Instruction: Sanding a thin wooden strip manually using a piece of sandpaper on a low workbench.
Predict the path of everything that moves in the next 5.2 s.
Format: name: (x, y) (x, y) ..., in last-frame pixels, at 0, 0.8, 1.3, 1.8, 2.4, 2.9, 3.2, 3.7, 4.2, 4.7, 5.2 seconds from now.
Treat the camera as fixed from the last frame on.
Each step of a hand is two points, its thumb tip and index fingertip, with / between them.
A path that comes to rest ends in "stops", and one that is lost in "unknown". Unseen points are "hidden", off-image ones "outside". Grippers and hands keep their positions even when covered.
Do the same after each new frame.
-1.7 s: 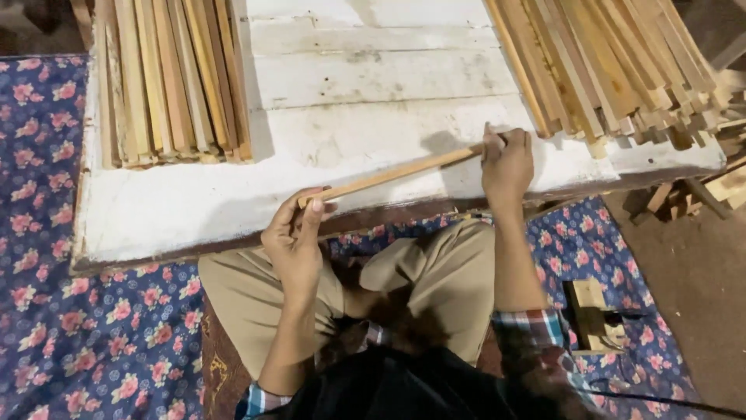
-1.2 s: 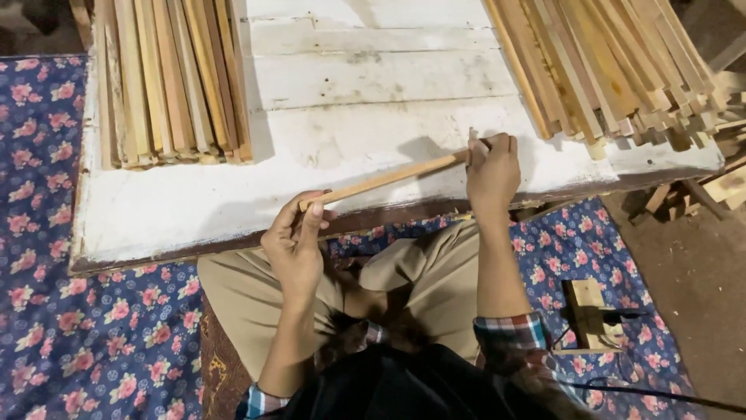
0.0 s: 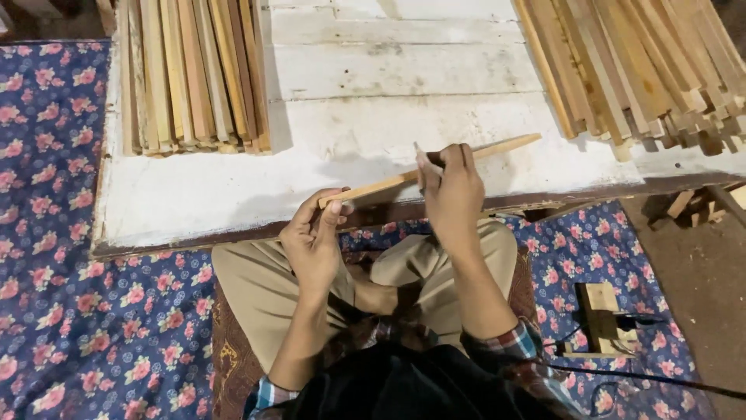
thin tan wooden strip: (429, 170) (432, 167) (434, 185) (442, 186) (436, 184) (445, 177) (431, 180) (431, 181) (427, 180) (444, 175) (445, 170)
folded piece of sandpaper: (425, 163) (358, 188) (515, 151) (540, 161) (517, 162) (548, 147) (523, 159) (515, 159) (509, 154) (473, 171) (408, 183)
left hand: (336, 201)/(339, 191) (338, 197)/(339, 188) (328, 204)/(331, 208) (336, 204)/(333, 215) (339, 200)/(337, 217) (334, 200)/(315, 196) (322, 202)/(318, 204) (328, 208)/(322, 207) (328, 205)/(322, 197) (332, 203)/(326, 198) (334, 200)/(330, 197)
right hand: (422, 162)/(438, 165) (363, 189)/(369, 182) (504, 143)/(524, 152) (532, 157)/(545, 155) (509, 159)/(522, 166) (541, 149)/(556, 153) (513, 156)/(529, 160) (506, 156)/(524, 161) (500, 151)/(513, 157) (461, 165)/(477, 168) (399, 179)/(417, 183)

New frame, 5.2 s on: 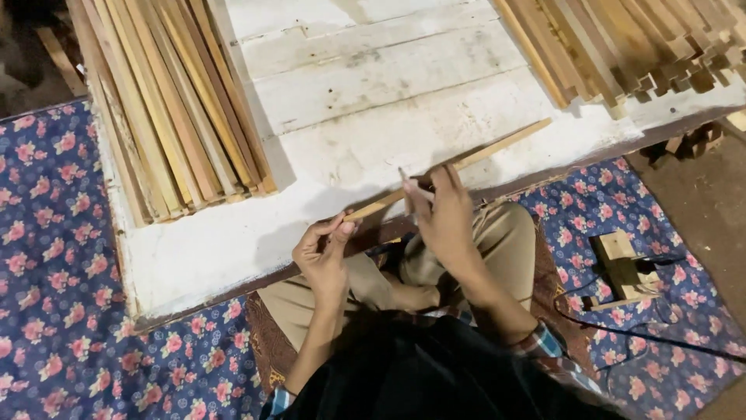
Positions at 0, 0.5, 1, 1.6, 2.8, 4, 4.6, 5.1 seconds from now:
thin tan wooden strip: (448, 169) (446, 167) (450, 169) (468, 158) (464, 154) (462, 149) stops
folded piece of sandpaper: (414, 188) (382, 199) (468, 157) (543, 122) (488, 144) (409, 180) (393, 195) (413, 182)
left hand: (349, 221)/(344, 219) (350, 220)/(345, 222) (346, 213)/(338, 214) (349, 218)/(346, 214) (361, 205)/(360, 212) (362, 200)/(358, 200) (365, 200)/(362, 213) (367, 199)/(365, 215)
right hand: (405, 186)/(422, 186) (388, 200)/(398, 193) (459, 154)/(476, 153) (537, 121)/(553, 124) (478, 138)/(493, 141) (394, 174)/(416, 178) (376, 186)/(404, 192) (399, 173)/(423, 179)

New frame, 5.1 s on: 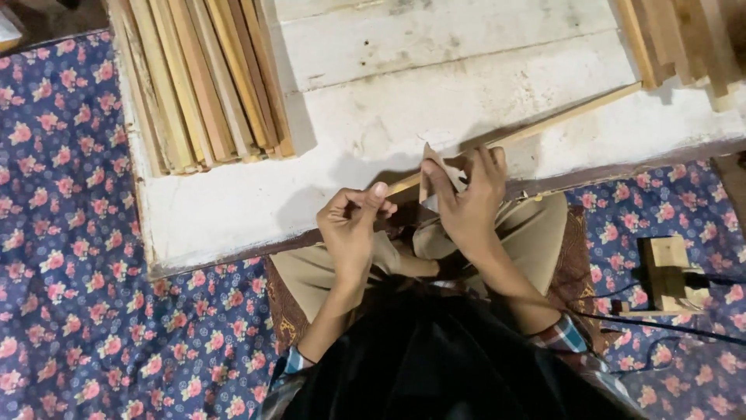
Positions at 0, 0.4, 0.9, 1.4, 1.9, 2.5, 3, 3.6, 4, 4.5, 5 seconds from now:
thin tan wooden strip: (508, 139) (519, 141) (513, 143) (524, 139) (519, 134) (530, 136) (510, 157) (318, 0) (236, 2) (251, 8) (272, 5)
folded piece of sandpaper: (437, 173) (458, 165) (490, 161) (536, 136) (554, 124) (648, 65) (664, 111) outside outside (275, 5) (296, 4)
left hand: (382, 186)/(378, 202) (388, 184)/(382, 197) (390, 184)/(381, 199) (405, 196)/(395, 187) (415, 182)/(399, 178) (416, 202)/(406, 200) (415, 223)/(399, 234) (336, 156)/(343, 159) (294, 137)/(296, 135) (332, 143)/(301, 118) (315, 129)/(314, 119)
right hand: (423, 161)/(450, 170) (445, 155)/(473, 167) (478, 150)/(499, 157) (518, 132)/(547, 140) (540, 117)/(565, 129) (639, 68)/(665, 69) (651, 112)/(646, 93) (320, 4)/outside (254, 1)/outside (261, 36)/outside (291, 23)/(304, 3)

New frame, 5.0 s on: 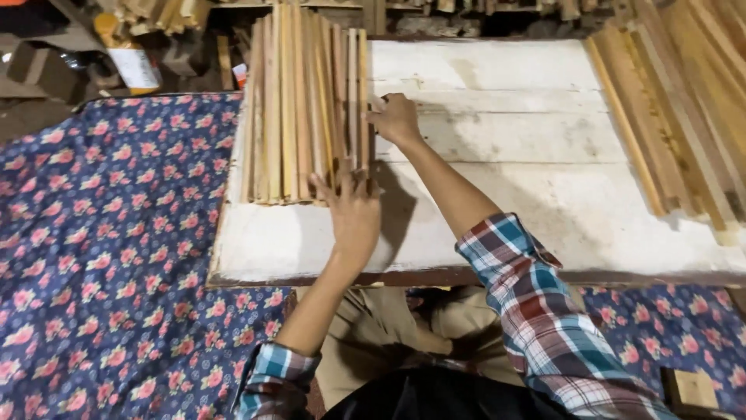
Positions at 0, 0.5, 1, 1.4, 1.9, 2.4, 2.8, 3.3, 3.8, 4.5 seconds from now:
thin tan wooden strip: (364, 103) (373, 128) stops
thin yellow wooden strip: (622, 126) (622, 126) (648, 124) (656, 156) (595, 257) (560, 252) (558, 244) (548, 247) (546, 242) (559, 234)
folded piece of sandpaper: (378, 105) (402, 106) (683, 220) (678, 251) (736, 274) (700, 234) outside (679, 214) (674, 213) (628, 218)
left hand: (375, 192)/(376, 184) (410, 204)/(406, 185) (637, 293)/(637, 279) (635, 255)/(654, 225) (486, 272)/(481, 255) (475, 272)/(471, 256) (465, 268)/(459, 251) (472, 273)/(468, 261) (469, 264)/(467, 249) (466, 255)/(465, 241)
right hand: (371, 116)/(382, 105) (390, 119)/(398, 102) (669, 225)/(699, 221) (647, 252)/(672, 249) (718, 278)/(726, 261) (680, 231)/(689, 234) (719, 238)/(737, 236) (661, 215)/(676, 211) (656, 208)/(678, 207) (613, 216)/(633, 219)

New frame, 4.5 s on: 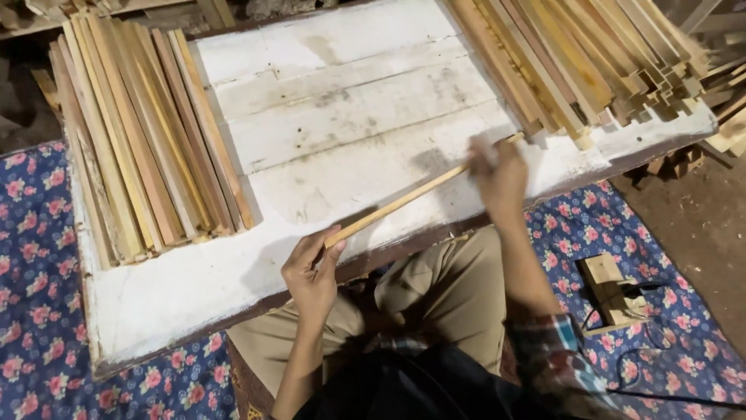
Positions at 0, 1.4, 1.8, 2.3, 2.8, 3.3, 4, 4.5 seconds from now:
thin yellow wooden strip: (424, 189) (407, 190) (410, 198) (418, 202) (412, 204) (401, 211) (393, 213) (393, 215)
folded piece of sandpaper: (481, 154) (453, 164) (462, 170) (461, 177) (450, 179) (420, 199) (371, 226) (355, 237)
left hand: (341, 239)/(336, 226) (338, 237)/(323, 232) (350, 250)/(333, 247) (358, 257)/(342, 252) (350, 252)/(333, 248) (350, 251)/(336, 249) (335, 249)/(310, 262) (331, 254)/(316, 265)
right hand: (470, 155)/(486, 154) (435, 164)/(453, 161) (436, 163)/(450, 160) (441, 167)/(456, 171) (432, 174)/(448, 175) (394, 196)/(414, 190) (355, 225)/(379, 217) (341, 229)/(371, 229)

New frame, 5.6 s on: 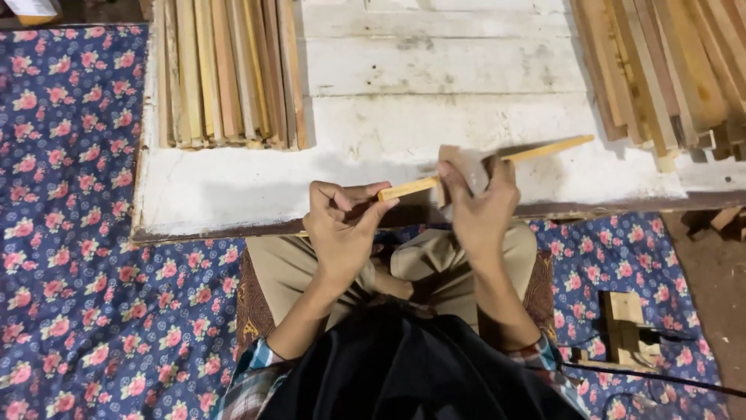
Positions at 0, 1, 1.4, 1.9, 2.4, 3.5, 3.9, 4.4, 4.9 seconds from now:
thin yellow wooden strip: (487, 166) (481, 164) (472, 160) (468, 155) (462, 166) (452, 173) (460, 177) (473, 173) (480, 171)
folded piece of sandpaper: (459, 170) (479, 159) (543, 125) (569, 113) (589, 116) (488, 156) (505, 147) (442, 174) (422, 194)
left hand: (395, 198)/(349, 204) (393, 209)/(381, 199) (387, 204)/(374, 195) (368, 186)/(356, 182) (376, 208)/(354, 194) (365, 211)/(346, 204) (374, 230)/(356, 224) (379, 226)/(367, 221) (386, 222)/(349, 221)
right hand: (434, 166)/(469, 157) (463, 151)/(491, 159) (528, 123)/(546, 131) (554, 114)/(578, 115) (558, 120)/(579, 119) (473, 150)/(494, 156) (497, 149)/(517, 150) (434, 188)/(451, 171) (427, 203)/(434, 192)

